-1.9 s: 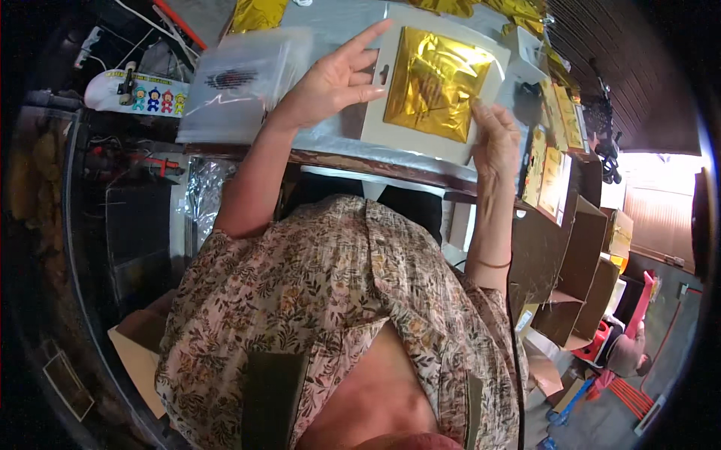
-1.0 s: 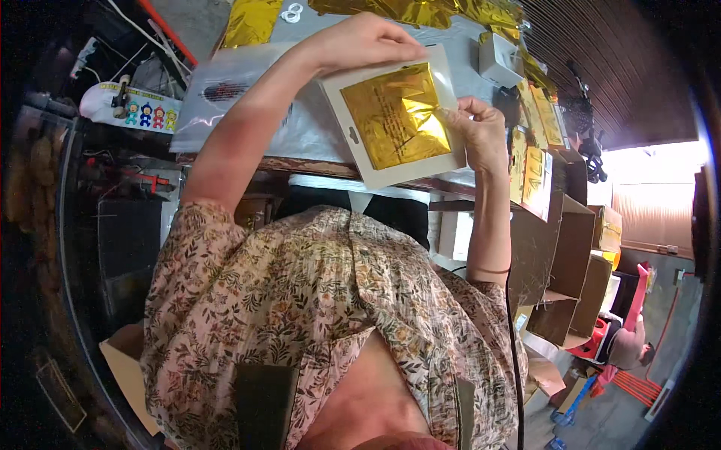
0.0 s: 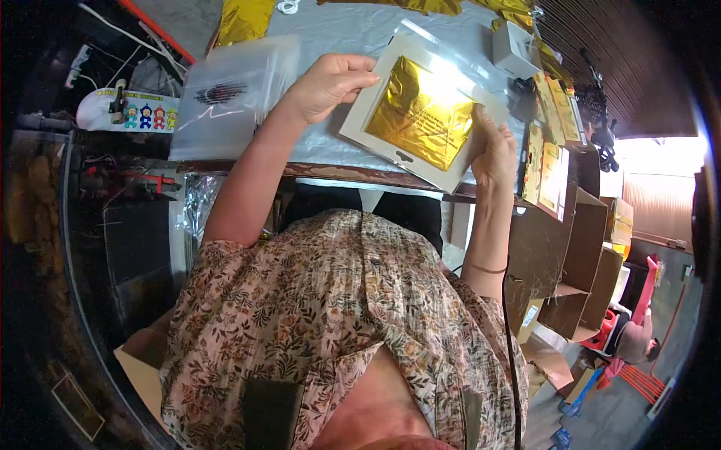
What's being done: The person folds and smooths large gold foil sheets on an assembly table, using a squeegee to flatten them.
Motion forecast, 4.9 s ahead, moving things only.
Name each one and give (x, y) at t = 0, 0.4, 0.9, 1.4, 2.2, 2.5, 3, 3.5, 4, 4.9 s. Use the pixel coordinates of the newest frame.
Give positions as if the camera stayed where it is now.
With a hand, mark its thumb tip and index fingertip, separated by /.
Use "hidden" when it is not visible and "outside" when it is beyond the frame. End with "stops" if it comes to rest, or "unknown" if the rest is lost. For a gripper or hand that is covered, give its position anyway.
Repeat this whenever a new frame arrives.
clear bag with card and folded gold foil: (421, 112) (418, 119) (407, 130) (352, 100) (382, 98) (379, 90) (382, 89) (382, 88) (379, 93) (377, 94)
thin clear plastic straw: hidden hidden hidden hidden hidden hidden hidden (423, 132) (436, 106) hidden
left hand: (376, 75)/(387, 75) (380, 81)/(388, 84) (368, 89)/(378, 90) (392, 51)/(385, 55) (382, 107)/(386, 68) (406, 134)/(403, 100) (403, 119)/(400, 112) (403, 115)/(398, 111) (398, 114)/(408, 92) (396, 121)/(411, 93)
right hand: (480, 112)/(476, 104) (475, 113)/(470, 106) (469, 115)/(462, 111) (430, 140)/(424, 145) (538, 44)/(534, 29) (526, 44)/(528, 48) (535, 33)/(532, 36) (440, 148)/(432, 133) (448, 125)/(448, 117) (448, 116)/(445, 109)

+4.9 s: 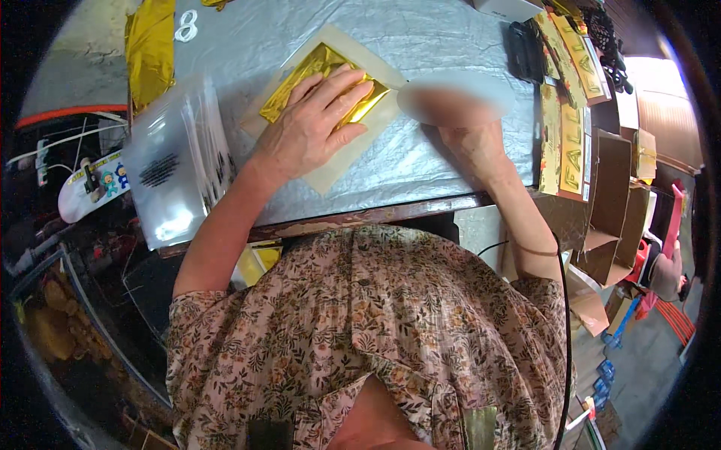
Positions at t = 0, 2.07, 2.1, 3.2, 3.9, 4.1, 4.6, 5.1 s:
clear bag with card and folded gold foil: (324, 103) (330, 102) (326, 99) (367, 98) (369, 117) (364, 111) (361, 135) (378, 167)
left hand: (360, 130)/(369, 87) (362, 119)/(381, 86) (360, 118)/(378, 85) (374, 54)/(362, 36) (303, 57)/(323, 55) (276, 61)/(307, 63) (276, 74)/(311, 66) (317, 73)/(353, 60)
right hand: (428, 102)/(422, 94) outside outside (472, 158)/(479, 137) (434, 71)/(429, 71) (430, 66)/(425, 62) (432, 59)/(420, 56) (435, 54)/(450, 23)

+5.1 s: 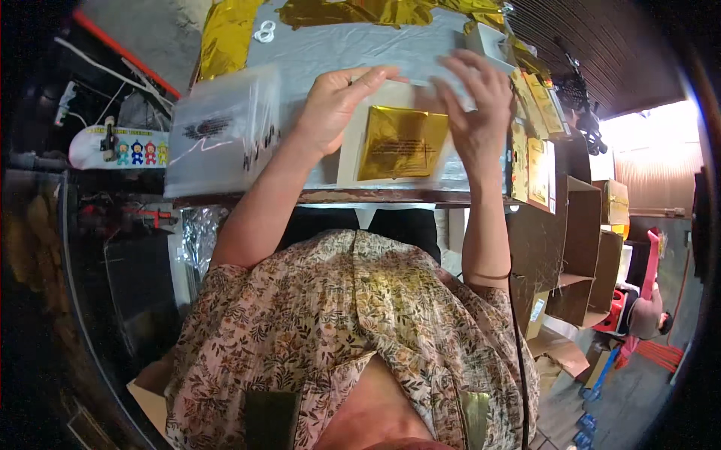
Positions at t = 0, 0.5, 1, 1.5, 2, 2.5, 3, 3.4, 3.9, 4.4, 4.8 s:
clear bag with card and folded gold foil: (402, 141) (412, 142) (390, 132) (395, 140) (412, 160) (390, 141) (391, 143) (389, 141) (390, 138) (389, 132) (384, 124)
left hand: (383, 72)/(398, 75) (426, 89)/(432, 90) (347, 53)/(368, 58) (354, 63)/(371, 68) (380, 79)/(398, 88) (356, 92)/(366, 91) (340, 102)/(366, 97) (340, 107)/(365, 96) (329, 109)/(358, 94) (366, 80)/(368, 70) (360, 87)/(343, 83)
right hand: (444, 78)/(453, 61) (442, 86)/(444, 76) (598, 191)/(588, 191) (549, 282)/(545, 283) (464, 124)/(455, 113) (425, 105)/(424, 99) (433, 118)/(423, 104) (373, 124)/(386, 92) (409, 124)/(418, 101) (420, 125)/(442, 102) (431, 116)/(450, 98)

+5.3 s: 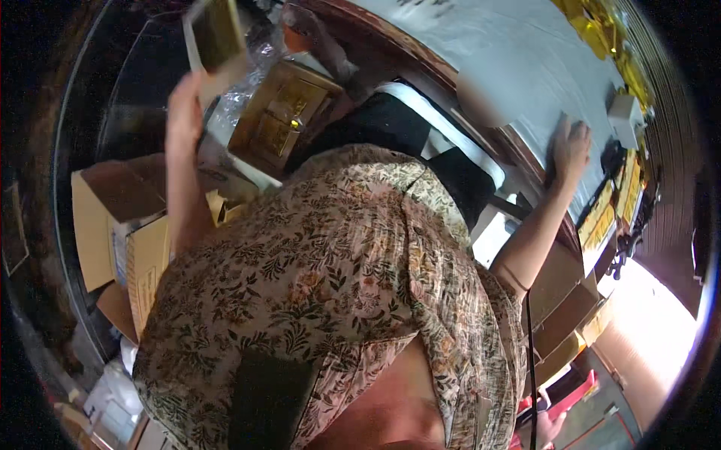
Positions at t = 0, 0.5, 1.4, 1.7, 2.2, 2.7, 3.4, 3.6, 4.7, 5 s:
gold foil letter A balloon: hidden hidden outside outside outside outside outside outside (638, 38) hidden
left hand: (193, 74)/(205, 73) (270, 148)/(263, 146) outside outside outside outside outside outside outside outside
right hand: (563, 116)/(583, 121) (555, 115)/(567, 120) (567, 86)/(573, 83) (573, 48)/(575, 42) outside outside outside outside unknown

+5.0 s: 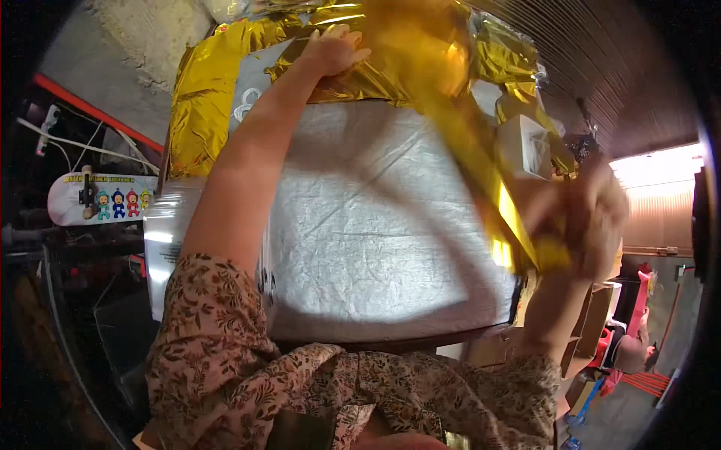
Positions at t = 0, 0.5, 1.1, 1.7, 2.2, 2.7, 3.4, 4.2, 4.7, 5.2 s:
gold foil letter A balloon: (453, 118) (422, 214) (425, 228) (419, 206) (408, 229) stops
gold foil letter F balloon: (207, 90) (207, 90) (207, 90) (207, 90) (234, 113) (215, 110) (218, 106) (248, 86) (282, 115) (370, 196)
left hand: (361, 46)/(360, 34) (424, 85)/(424, 69) (394, 162)/(387, 153) (364, 171)/(369, 147) (264, 127)/(266, 114) (268, 111)/(269, 107) (260, 128)/(261, 116) (268, 56)/(264, 53) (313, 69)/(311, 58) (417, 115)/(431, 133)
right hand: (600, 223)/(570, 211) (402, 292)/(407, 280) (409, 298)/(407, 280) (389, 279)/(403, 244) (394, 220)/(403, 189) (291, 111)/(285, 91) (283, 95)/(292, 95) (296, 76)/(302, 79) outside (573, 12)/(555, 13)

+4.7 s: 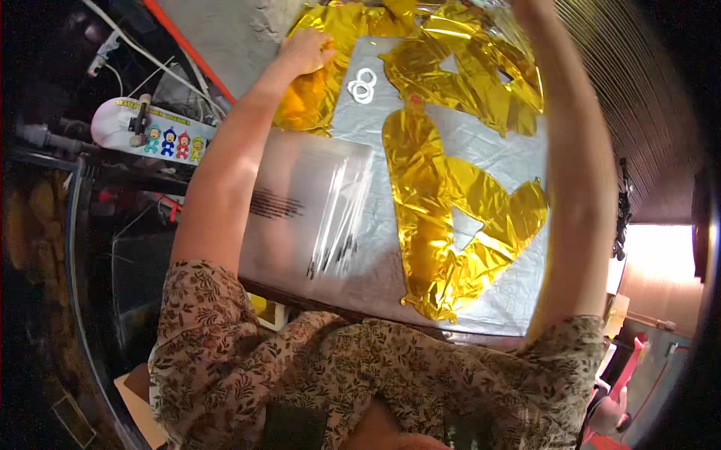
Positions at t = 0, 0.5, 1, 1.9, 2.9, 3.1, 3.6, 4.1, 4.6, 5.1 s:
gold foil letter F balloon: (364, 92) (426, 136) (495, 197) (461, 228) (447, 230) (447, 226) (445, 250) (442, 257) (448, 240) (453, 229)
left hand: (344, 50)/(340, 38) (468, 112)/(475, 129) (457, 148)/(468, 163) (431, 142)/(433, 116) (421, 176)/(418, 146) (416, 174)/(413, 145) (436, 211)/(440, 191) stops
right hand: outside (630, 52)/(615, 48) (546, 274)/(530, 263) (459, 298)/(463, 264) (457, 235)/(468, 207) (454, 236)/(466, 209) (454, 235)/(469, 207) (455, 243)/(470, 212) (465, 232)/(483, 209) (475, 228)/(487, 206)

